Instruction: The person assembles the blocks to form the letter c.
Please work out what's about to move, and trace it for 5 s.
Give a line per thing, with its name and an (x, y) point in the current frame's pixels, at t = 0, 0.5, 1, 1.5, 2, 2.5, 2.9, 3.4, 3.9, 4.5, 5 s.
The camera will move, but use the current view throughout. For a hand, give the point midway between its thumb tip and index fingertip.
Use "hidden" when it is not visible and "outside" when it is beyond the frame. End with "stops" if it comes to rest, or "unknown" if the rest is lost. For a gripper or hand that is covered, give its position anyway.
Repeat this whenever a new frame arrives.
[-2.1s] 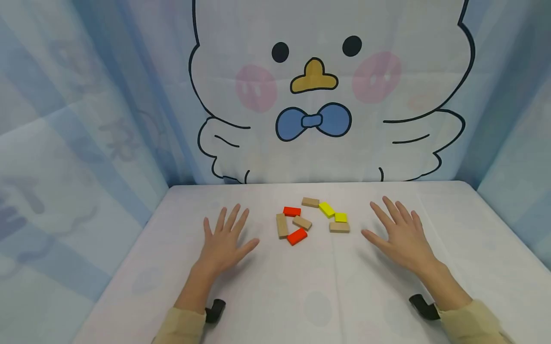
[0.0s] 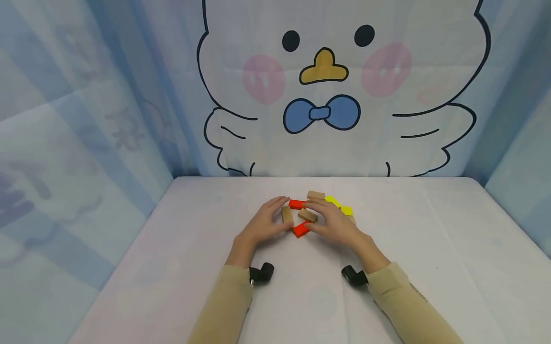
plain wooden block: (308, 216) (308, 216) (308, 216) (308, 216) (308, 216) (308, 216) (308, 216) (308, 216) (310, 215) (309, 215) (320, 222)
right hand: (306, 215) (304, 228) (309, 232) (313, 235) (312, 238) (308, 240) (307, 240) (309, 226) (312, 217) (312, 218) (322, 223)

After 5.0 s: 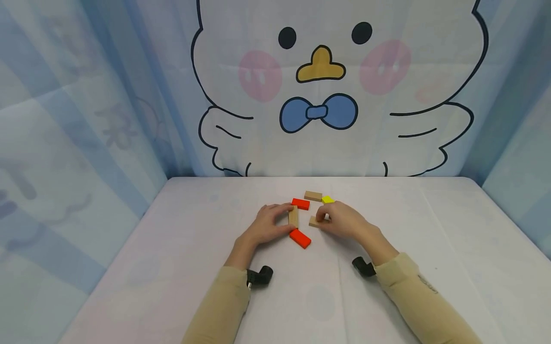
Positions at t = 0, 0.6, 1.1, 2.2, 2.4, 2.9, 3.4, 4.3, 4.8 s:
plain wooden block: (317, 223) (323, 238) (322, 247) stops
right hand: (319, 224) (327, 239) (325, 249) (321, 251) (321, 251) (321, 251) (322, 250) (340, 222) (342, 222)

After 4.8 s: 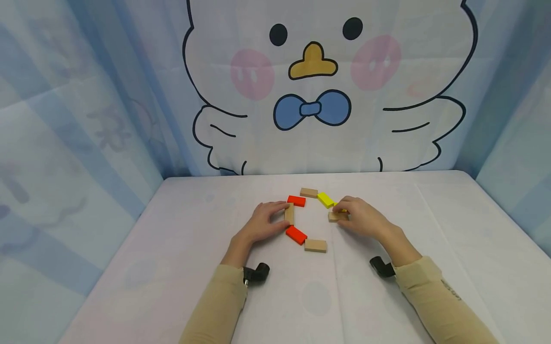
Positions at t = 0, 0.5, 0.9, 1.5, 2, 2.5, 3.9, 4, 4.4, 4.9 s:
plain wooden block: (338, 217) (339, 217) (339, 220) (340, 228) (339, 235) (339, 241) (337, 245) stops
right hand: (337, 218) (337, 219) (338, 221) (338, 229) (338, 235) (339, 241) (336, 246) stops

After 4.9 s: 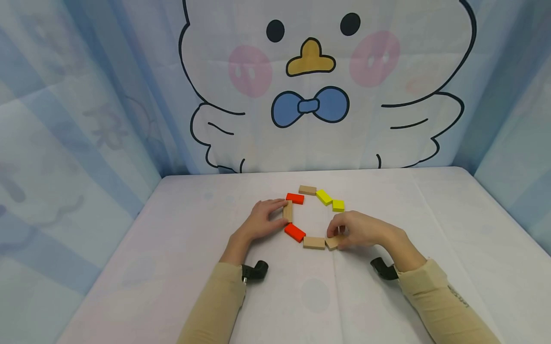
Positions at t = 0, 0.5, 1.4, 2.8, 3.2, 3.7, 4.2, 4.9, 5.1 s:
yellow square block: (338, 205) (338, 205) (338, 205) (339, 207) (339, 208) (337, 213) (339, 218) (339, 222) (339, 222)
right hand: (334, 242) (333, 240) (337, 230) (340, 210) (342, 208) (340, 211) (341, 217) (342, 220) (342, 221)

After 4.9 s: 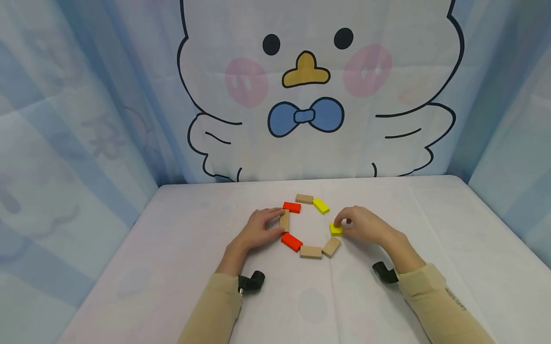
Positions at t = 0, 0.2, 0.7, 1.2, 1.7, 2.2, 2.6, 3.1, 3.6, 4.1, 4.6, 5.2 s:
right hand: (339, 228) (339, 229) (338, 230) (338, 230) (336, 223) (329, 210) (321, 201) (302, 197) (295, 199) (291, 205) stops

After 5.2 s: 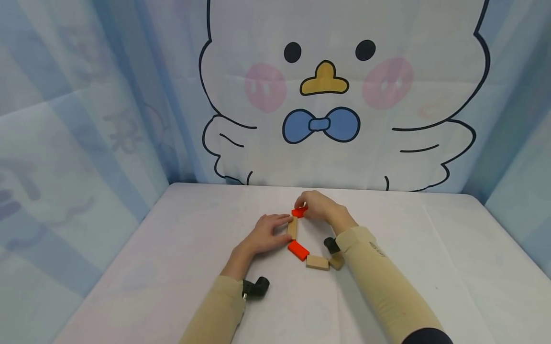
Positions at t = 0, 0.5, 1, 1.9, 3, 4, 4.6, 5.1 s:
right hand: (300, 211) (300, 212) (299, 211) (311, 204) (314, 207) (315, 202) (326, 205) (329, 211)

